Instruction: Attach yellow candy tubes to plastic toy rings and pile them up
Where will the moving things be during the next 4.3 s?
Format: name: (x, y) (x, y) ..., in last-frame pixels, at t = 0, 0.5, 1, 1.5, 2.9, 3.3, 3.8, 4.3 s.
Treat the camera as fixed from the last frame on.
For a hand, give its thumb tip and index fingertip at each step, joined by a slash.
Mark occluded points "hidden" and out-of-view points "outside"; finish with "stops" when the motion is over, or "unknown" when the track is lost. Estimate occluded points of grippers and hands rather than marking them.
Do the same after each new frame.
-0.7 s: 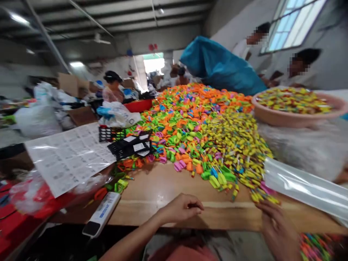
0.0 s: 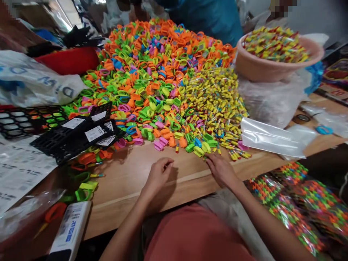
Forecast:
pink toy ring: (159, 144) (160, 145) (160, 152) (164, 154) hidden (96, 181) stops
yellow candy tube: hidden (213, 152) (176, 160) (174, 164) hidden hidden hidden (103, 194)
black perforated tray with label: (87, 141) (87, 141) (87, 141) (87, 141) (87, 141) (67, 125) (84, 132) (89, 143)
black perforated tray with label: (100, 115) (100, 115) (100, 115) (100, 115) (100, 115) (93, 106) (99, 113) (105, 114)
left hand: (171, 164)/(175, 163) (154, 145)/(161, 142) (161, 153)/(157, 153) (165, 156)/(162, 159) (120, 141)/(119, 145) (80, 129)/(65, 123) (110, 134)/(111, 133) (115, 154)/(112, 155)
right hand: (208, 159)/(204, 156) (209, 156)/(212, 149) (171, 157)/(168, 157) (172, 159)/(169, 163) (178, 153)/(170, 152) (182, 155)/(173, 152) stops

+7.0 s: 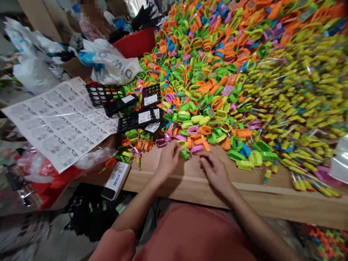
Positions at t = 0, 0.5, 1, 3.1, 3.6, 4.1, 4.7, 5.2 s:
yellow toy ring: (181, 145) (183, 158) (186, 160) hidden hidden (143, 171) stops
yellow candy tube: hidden (190, 163) (194, 166) hidden hidden (153, 163) stops
green toy ring: (185, 154) (185, 154) (185, 154) (185, 154) (185, 154) (185, 154) (188, 153) (195, 156)
left hand: (180, 149)/(181, 151) (183, 164)/(187, 161) (184, 168)/(190, 164) (177, 144)/(177, 148) (174, 144)/(176, 140) (140, 147)/(142, 145) (188, 155)/(189, 155) (191, 166)/(203, 162)
right hand: (202, 158)/(197, 155) (190, 167)/(188, 164) (191, 169)/(188, 162) unknown

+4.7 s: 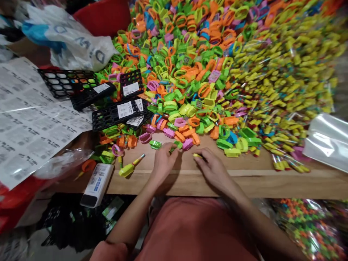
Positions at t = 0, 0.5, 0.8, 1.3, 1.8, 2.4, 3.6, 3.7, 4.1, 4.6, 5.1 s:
green toy ring: (176, 146) (185, 149) (188, 153) (127, 143) (131, 164) stops
yellow candy tube: (197, 156) (194, 156) (196, 160) (142, 142) (144, 148) (146, 156) stops
green toy ring: (156, 145) (156, 145) (156, 145) (156, 145) (158, 141) (196, 151) (193, 158) (191, 158) (128, 156) stops
yellow candy tube: hidden hidden hidden hidden hidden (205, 159) (201, 163) (199, 163) (140, 150) stops
pink toy ring: (188, 144) (188, 144) (188, 144) (188, 144) (188, 144) (188, 144) (188, 144) (188, 144) (188, 144) (190, 144) (206, 150)
yellow candy tube: hidden hidden hidden hidden hidden hidden hidden hidden hidden (257, 152) (213, 159)
left hand: (177, 149)/(178, 148) (181, 160)/(192, 155) (181, 162)/(194, 159) (135, 146)/(130, 136) (160, 146)/(162, 145) (198, 161)/(205, 156) (197, 167)/(205, 165) (196, 167)/(204, 165) (175, 142)/(175, 140) (194, 149)/(195, 149) (207, 160)/(214, 157)
right hand: (196, 157)/(192, 155) (195, 159)/(188, 155) (194, 161)/(191, 161) (262, 154)/(258, 153) (243, 154)/(242, 155) (207, 162)/(202, 156) (205, 164)/(198, 161) (205, 164)/(197, 162) (256, 156)/(253, 156) (250, 156)/(251, 147) (218, 162)/(209, 154)

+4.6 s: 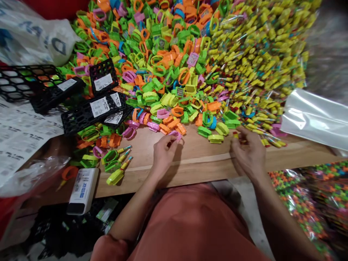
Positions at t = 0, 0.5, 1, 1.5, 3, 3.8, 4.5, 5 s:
pink toy ring: (175, 136) (190, 139) (191, 141) (191, 144) (93, 134) (99, 180) stops
yellow candy tube: (237, 135) (197, 147) (197, 151) (197, 150) hidden (98, 167) stops
orange toy ring: hidden (181, 129) (181, 129) (181, 129) (181, 129) (181, 129) (187, 142) (187, 138)
yellow candy tube: hidden (250, 140) (250, 140) (250, 140) (249, 141) (226, 140) (219, 140) (222, 143)
left hand: (179, 140)/(180, 140) (191, 149)/(198, 145) (191, 151)/(198, 147) (192, 153)/(198, 149) (109, 134)/(90, 129) (177, 129)/(175, 137) (181, 143)/(180, 150) (128, 141)/(118, 132)
right hand: (232, 139)/(234, 130) (200, 150)/(193, 143) (200, 153)/(193, 146) (198, 151)/(194, 147) (252, 142)/(245, 139) (226, 143)/(225, 140) (218, 145)/(215, 133) (221, 146)/(217, 139)

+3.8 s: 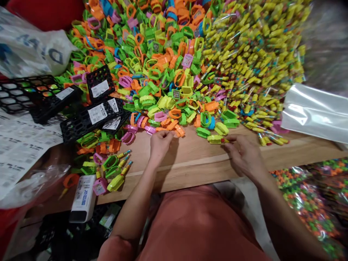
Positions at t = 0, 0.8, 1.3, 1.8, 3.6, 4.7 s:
orange toy ring: (179, 131) (186, 145) (186, 140) (186, 138) hidden (133, 151)
yellow candy tube: (225, 141) (217, 141) (221, 145) (207, 149) hidden hidden
yellow candy tube: hidden hidden hidden hidden (256, 125) (214, 139)
left hand: (176, 131)/(174, 139) (179, 146)/(178, 153) (127, 146)/(116, 137) (186, 146)/(186, 147) unknown
right hand: (226, 144)/(225, 140) (217, 146)/(214, 134) (220, 148)/(216, 141) (207, 152)/(205, 145) (260, 127)/(256, 125) (215, 143)/(210, 138)

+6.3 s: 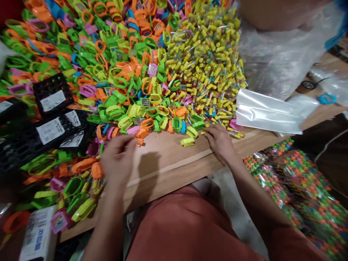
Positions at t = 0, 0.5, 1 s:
green toy ring: (139, 151) (113, 152) (113, 152)
yellow candy tube: (146, 160) (109, 167) (109, 167)
yellow toy ring: (188, 142) (179, 137) (169, 142)
yellow candy tube: (205, 133) (194, 141) (177, 150)
left hand: (138, 140)/(136, 139) (181, 143)/(179, 145) (172, 149)/(168, 145)
right hand: (206, 132)/(202, 131) (195, 143)/(191, 139) (176, 152)/(173, 150)

